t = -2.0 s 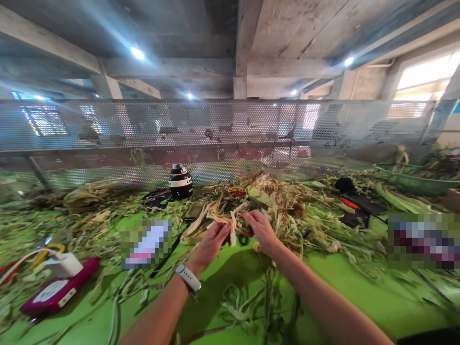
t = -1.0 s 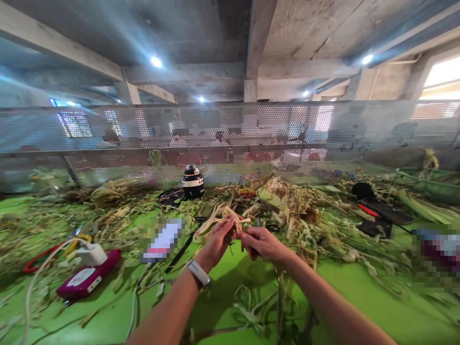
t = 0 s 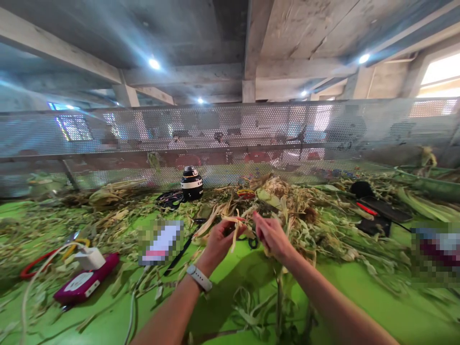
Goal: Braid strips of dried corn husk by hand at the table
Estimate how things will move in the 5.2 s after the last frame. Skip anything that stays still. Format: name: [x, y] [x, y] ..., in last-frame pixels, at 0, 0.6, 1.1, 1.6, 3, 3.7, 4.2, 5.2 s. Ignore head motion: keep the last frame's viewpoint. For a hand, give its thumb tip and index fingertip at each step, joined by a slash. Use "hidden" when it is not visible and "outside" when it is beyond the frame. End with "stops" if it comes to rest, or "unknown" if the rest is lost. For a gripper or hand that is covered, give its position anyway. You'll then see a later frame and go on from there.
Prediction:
corn husk strip braid: [239, 223] [238, 230] [239, 237] [243, 238] [242, 224] [244, 228] [246, 229] [244, 219]
left hand: [245, 229]/[244, 223] [245, 231]/[242, 226] [243, 235]/[248, 249] [250, 241]/[257, 250] [239, 226]/[241, 223] [248, 234]/[240, 228] [251, 239]/[242, 230] [237, 227]/[238, 219]
right hand: [251, 215]/[258, 240] [232, 246]/[243, 261] [247, 221]/[246, 234] [247, 222]/[248, 230] [256, 216]/[255, 224] [241, 230]/[244, 229] [246, 224]/[252, 237] [250, 225]/[245, 223]

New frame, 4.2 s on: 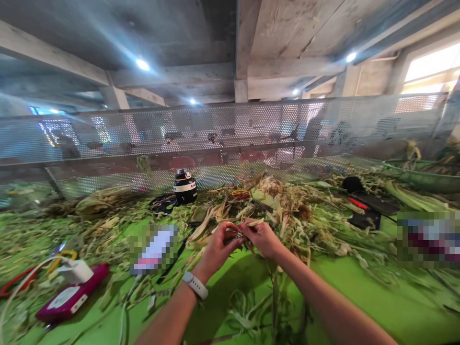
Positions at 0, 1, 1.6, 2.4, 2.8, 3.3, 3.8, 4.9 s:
corn husk strip braid: [239, 230] [237, 220] [236, 226] [235, 230] [233, 224] stops
left hand: [244, 240]/[236, 232] [230, 228]/[231, 221] [234, 234]/[228, 214] [237, 229]/[237, 233] [231, 224]/[233, 225] [230, 223]/[229, 223] [237, 233]/[238, 221] [231, 227]/[229, 218]
right hand: [239, 226]/[246, 238] [244, 226]/[239, 224] [245, 230]/[239, 235] [241, 224]/[246, 236] [250, 219]/[245, 209] [237, 238]/[230, 232] [237, 235]/[234, 234] [239, 229]/[240, 233]

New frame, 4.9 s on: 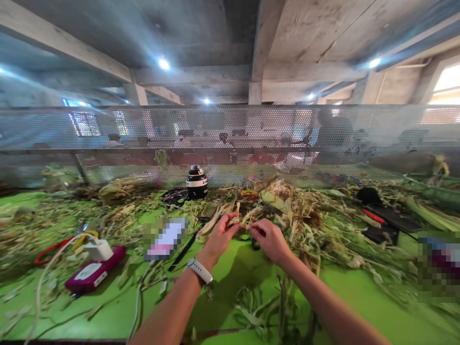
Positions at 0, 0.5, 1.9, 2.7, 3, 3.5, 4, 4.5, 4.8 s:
left hand: [242, 225]/[240, 216] [244, 236]/[247, 232] [247, 225]/[245, 223] [250, 230]/[248, 226] [250, 235]/[246, 228] [250, 235]/[246, 229] [243, 223]/[239, 217] [242, 228]/[246, 224] [242, 231]/[247, 229]

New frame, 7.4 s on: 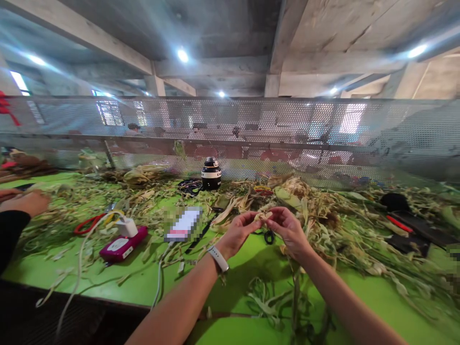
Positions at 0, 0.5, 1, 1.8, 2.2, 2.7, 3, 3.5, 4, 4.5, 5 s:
corn husk strip braid: [262, 217] [263, 220] [263, 219] [263, 232] [264, 231] [266, 232] [268, 237] [270, 229] [266, 227] [262, 223] [259, 220]
left hand: [264, 224]/[264, 217] [265, 226]/[265, 219] [268, 229]/[265, 213] [260, 238]/[263, 238] [266, 238]/[264, 241] [272, 239]/[265, 246] [275, 245]/[270, 252] [271, 234]/[265, 242] [269, 231]/[260, 236] [265, 221]/[258, 228] [264, 220]/[261, 224]
right hand: [268, 222]/[271, 213] [266, 224]/[265, 215] [266, 224]/[268, 225] [263, 227]/[267, 232] [263, 225]/[266, 231] [263, 224]/[267, 230] [264, 225]/[272, 239] [270, 216]/[274, 235] [267, 219]/[275, 232] [266, 221]/[270, 236] [260, 226]/[262, 237]

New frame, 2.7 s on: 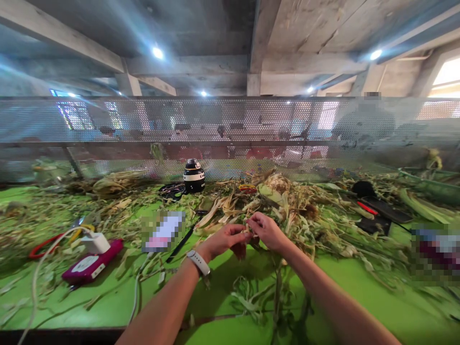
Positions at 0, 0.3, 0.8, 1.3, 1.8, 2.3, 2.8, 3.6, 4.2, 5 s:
corn husk strip braid: [249, 229] [250, 234] [252, 226] [249, 225] [244, 221] [241, 218] [243, 219] [247, 230] [249, 221] [246, 226]
left hand: [253, 235]/[248, 244] [256, 242]/[253, 248] [252, 231]/[248, 239] [251, 228]/[243, 234] [246, 218]/[241, 226] [245, 218]/[243, 222] [246, 216]/[241, 220] [257, 234]/[258, 235] [245, 219]/[246, 216] [242, 218]/[239, 215]
right hand: [245, 222]/[250, 228] [245, 223]/[255, 235] [252, 213]/[257, 232] [249, 217]/[258, 228] [247, 219]/[253, 233] [242, 224]/[245, 234] [243, 227]/[248, 236] [245, 221]/[242, 222] [253, 212]/[251, 214] [246, 228]/[253, 230]

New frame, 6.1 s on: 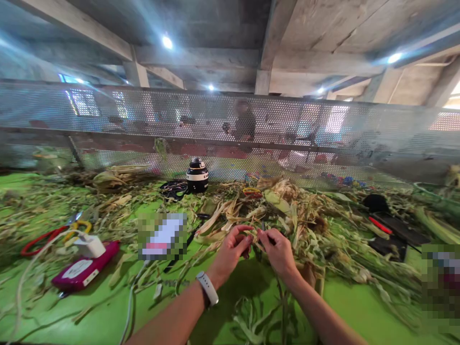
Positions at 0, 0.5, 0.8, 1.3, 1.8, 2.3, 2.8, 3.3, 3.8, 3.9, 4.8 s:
corn husk strip braid: [254, 237] [254, 238] [248, 244] [253, 234] [250, 231] [254, 229] [249, 230] [250, 235] [252, 238] [250, 238] [247, 232]
left hand: [254, 236]/[252, 230] [257, 245]/[255, 246] [249, 251]/[248, 252] [247, 233]/[246, 237] [250, 234]/[249, 244] [251, 235]/[248, 248] [249, 233]/[251, 232] [258, 241]/[252, 245] unknown
right hand: [259, 231]/[263, 246] [255, 232]/[261, 251] [251, 237]/[256, 253] [260, 228]/[266, 243] [252, 238]/[249, 233] [255, 233]/[252, 235] [257, 231]/[251, 236] [257, 230]/[257, 240] [256, 232]/[259, 251] [255, 234]/[257, 253] [252, 239]/[252, 253]

